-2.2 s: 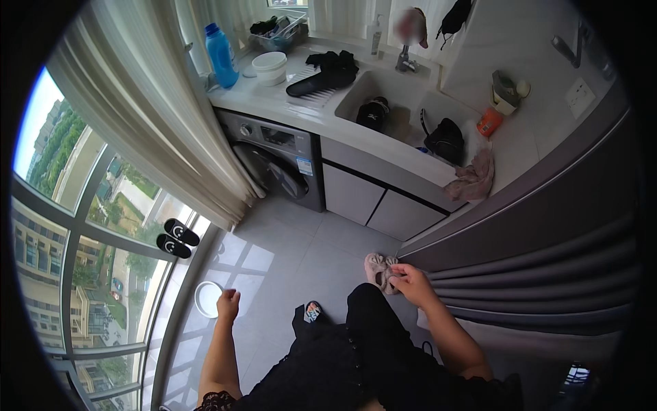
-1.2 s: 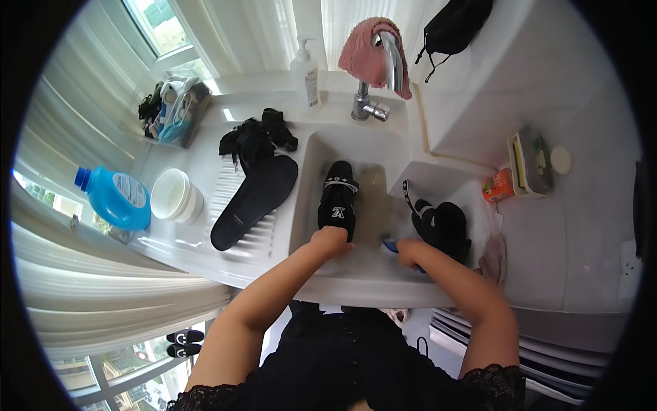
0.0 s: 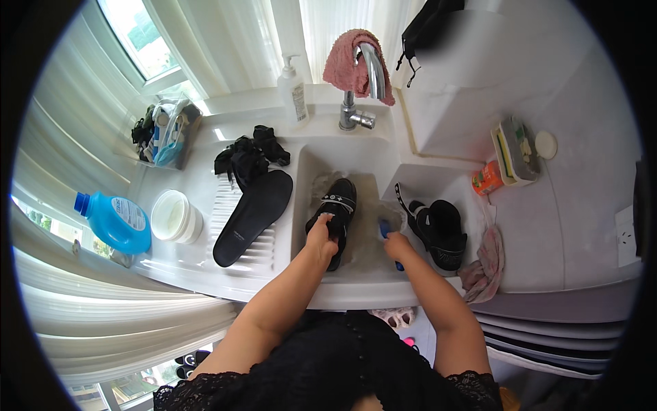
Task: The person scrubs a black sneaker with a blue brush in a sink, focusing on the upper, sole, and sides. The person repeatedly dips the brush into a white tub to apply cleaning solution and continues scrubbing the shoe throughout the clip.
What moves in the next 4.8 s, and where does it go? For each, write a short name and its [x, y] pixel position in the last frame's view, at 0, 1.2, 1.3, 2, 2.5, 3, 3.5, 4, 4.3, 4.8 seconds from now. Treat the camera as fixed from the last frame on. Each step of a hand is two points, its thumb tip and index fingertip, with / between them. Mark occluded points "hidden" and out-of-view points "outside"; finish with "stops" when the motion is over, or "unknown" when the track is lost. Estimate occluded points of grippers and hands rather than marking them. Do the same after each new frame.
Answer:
blue scrub brush: [388, 236] [337, 218] [326, 231] [332, 221] [380, 200] [349, 231] [343, 226] [368, 229] [369, 193] [348, 217]
left hand: [328, 213]/[328, 216] [329, 234]/[321, 230] [328, 235]/[321, 231] [333, 241]/[326, 234] [330, 233]/[326, 231] [318, 216]/[316, 218] [326, 218]/[327, 227] [345, 227]/[327, 234] [340, 233]/[334, 236] [333, 214]/[332, 210]
right hand: [382, 240]/[385, 234] [357, 236]/[346, 217] [354, 242]/[343, 223] [356, 241]/[343, 229] [387, 215]/[385, 203] [358, 240]/[357, 228] [350, 244]/[349, 233] [372, 235]/[370, 230] [368, 212]/[369, 199] [358, 234]/[357, 215]

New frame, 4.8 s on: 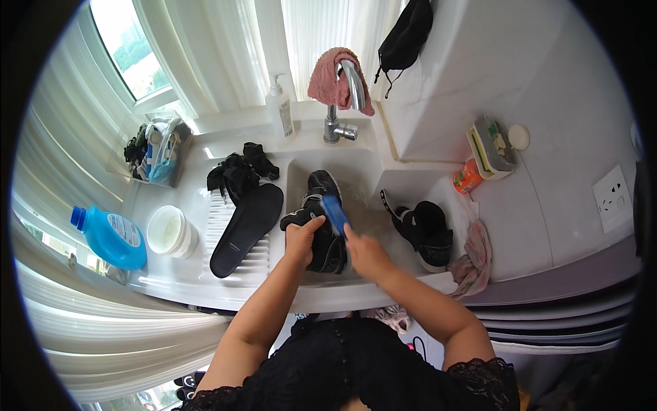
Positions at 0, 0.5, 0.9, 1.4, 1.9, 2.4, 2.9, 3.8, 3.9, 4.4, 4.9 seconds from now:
black sneaker: [321, 221] [323, 221] [320, 228] [328, 224] [351, 216] [354, 215] [350, 218] [305, 228] stops
blue scrub brush: [339, 221] [356, 234] [348, 232] [350, 220] [406, 180] [403, 167] [402, 180] [348, 231] [344, 228] [354, 234] [335, 228]
left hand: [324, 221]/[323, 217] [328, 227]/[327, 224] [328, 232]/[324, 231] [335, 240]/[330, 229] [346, 251]/[354, 231] [321, 234]/[331, 231] [321, 219]/[340, 219] [334, 232]/[330, 241] [334, 235]/[329, 242] [327, 226]/[326, 229] [327, 233]/[324, 235]
right hand: [349, 238]/[347, 221] [365, 251]/[364, 240] [358, 245]/[355, 232] [364, 239]/[361, 223] [387, 186]/[409, 172] [377, 191]/[408, 158] [391, 197]/[403, 179] [354, 244]/[352, 231] [348, 244]/[347, 232] [359, 244]/[357, 232] [347, 246]/[344, 231]

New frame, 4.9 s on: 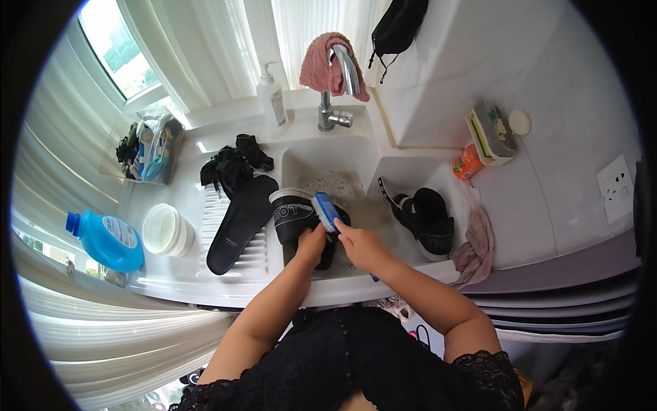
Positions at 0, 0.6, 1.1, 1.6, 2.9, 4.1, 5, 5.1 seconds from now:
black sneaker: [303, 221] [306, 219] [307, 214] [311, 215] [330, 201] [324, 210] [312, 228] [313, 227]
blue scrub brush: [333, 218] [339, 212] [340, 205] [372, 214] [384, 181] [372, 207] [345, 229] [351, 238]
left hand: [325, 223]/[322, 225] [290, 212]/[312, 203] [289, 207]/[313, 200] [290, 208]/[311, 202] [349, 208]/[349, 209] [332, 215]/[334, 220] [337, 246]/[325, 253] [336, 246]/[324, 250]
right hand: [345, 236]/[342, 220] [350, 233]/[345, 217] [342, 223]/[337, 208] [372, 229]/[371, 221] [384, 203]/[384, 186] [377, 229]/[374, 212] [348, 238]/[344, 227] [353, 242]/[347, 231]

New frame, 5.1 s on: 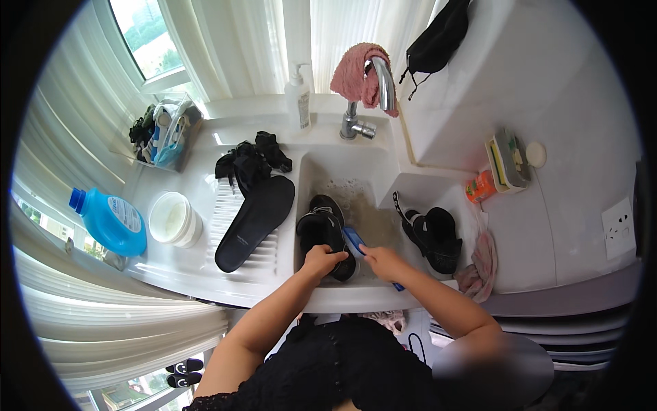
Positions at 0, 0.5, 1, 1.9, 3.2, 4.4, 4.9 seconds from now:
black sneaker: [324, 233] [325, 234] [324, 233] [328, 232] [329, 223] [338, 220] [340, 222]
blue scrub brush: [360, 248] [355, 241] [355, 234] [348, 214] [348, 233] [344, 239] [347, 232]
left hand: [345, 255]/[332, 257] [344, 256]/[334, 249] [343, 256]/[339, 253] [346, 255]/[338, 253] [341, 265]/[335, 256] [328, 233]/[334, 231] [331, 235]/[335, 232]
right hand: [362, 252]/[357, 240] [358, 246]/[354, 236] [358, 241]/[354, 230] [351, 226]/[348, 213] [361, 248]/[353, 235] [349, 257]/[348, 241] [350, 247]/[350, 236]

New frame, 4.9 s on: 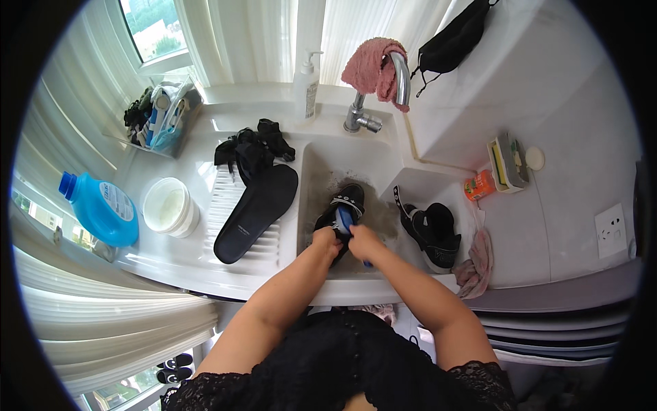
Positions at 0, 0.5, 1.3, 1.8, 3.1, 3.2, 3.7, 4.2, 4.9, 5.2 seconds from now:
black sneaker: [339, 216] [335, 214] [335, 208] [339, 218] [358, 227] [359, 224] [357, 206] [345, 221] [340, 218] [339, 221]
blue scrub brush: [348, 225] [347, 222] [363, 216] [387, 231] [382, 222] [391, 224] [386, 246] [371, 246] [359, 220] [349, 223]
left hand: [329, 228]/[333, 226] [325, 222]/[331, 223] [330, 212]/[326, 195] [327, 187]/[321, 187] [336, 212]/[340, 208] [344, 204]/[346, 200] [345, 189]/[352, 182] [341, 233]/[344, 231] [343, 259]/[331, 248] [331, 256]/[330, 250]
right hand: [351, 241]/[350, 230] [350, 239]/[349, 225] [371, 245]/[370, 224] [385, 244]/[388, 232] [382, 239]/[382, 227] [393, 243]/[392, 230] [396, 256]/[388, 244] [372, 251]/[372, 250] [360, 243]/[357, 233] [357, 240]/[352, 229]

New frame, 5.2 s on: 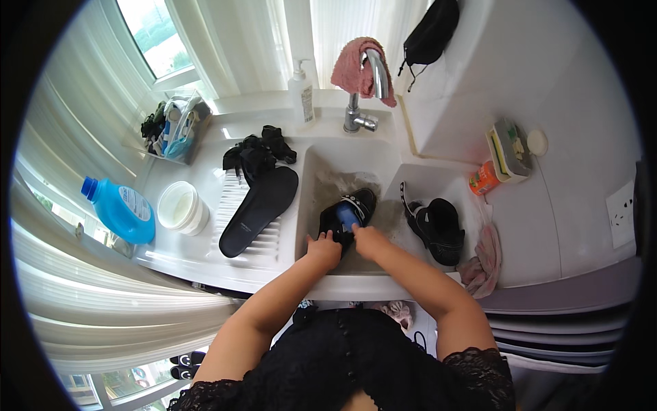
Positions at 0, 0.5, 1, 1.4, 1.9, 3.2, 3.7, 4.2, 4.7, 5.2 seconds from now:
black sneaker: [342, 219] [342, 218] [342, 218] [351, 217] [344, 206] [329, 209] [327, 206] [329, 195] [346, 174] [339, 189]
blue scrub brush: [351, 221] [375, 206] [373, 211] [355, 209] [369, 196] [376, 220] [364, 215] [409, 199] [399, 176] [391, 200]
left hand: [334, 254]/[334, 248] [336, 245]/[331, 238] [312, 216]/[326, 228] [334, 217]/[339, 219] [349, 213]/[352, 214] [338, 227]/[333, 223] [354, 219]/[340, 221] [333, 187]/[336, 183] [310, 177]/[331, 173] [315, 194]/[336, 188]
right hand: [359, 237]/[355, 227] [381, 224]/[378, 215] [377, 227]/[377, 216] [368, 221]/[365, 210] [383, 223]/[378, 205] [378, 238]/[374, 221] [378, 241]/[377, 226] [401, 219]/[405, 201] [402, 210]/[409, 186] [393, 228]/[399, 205]

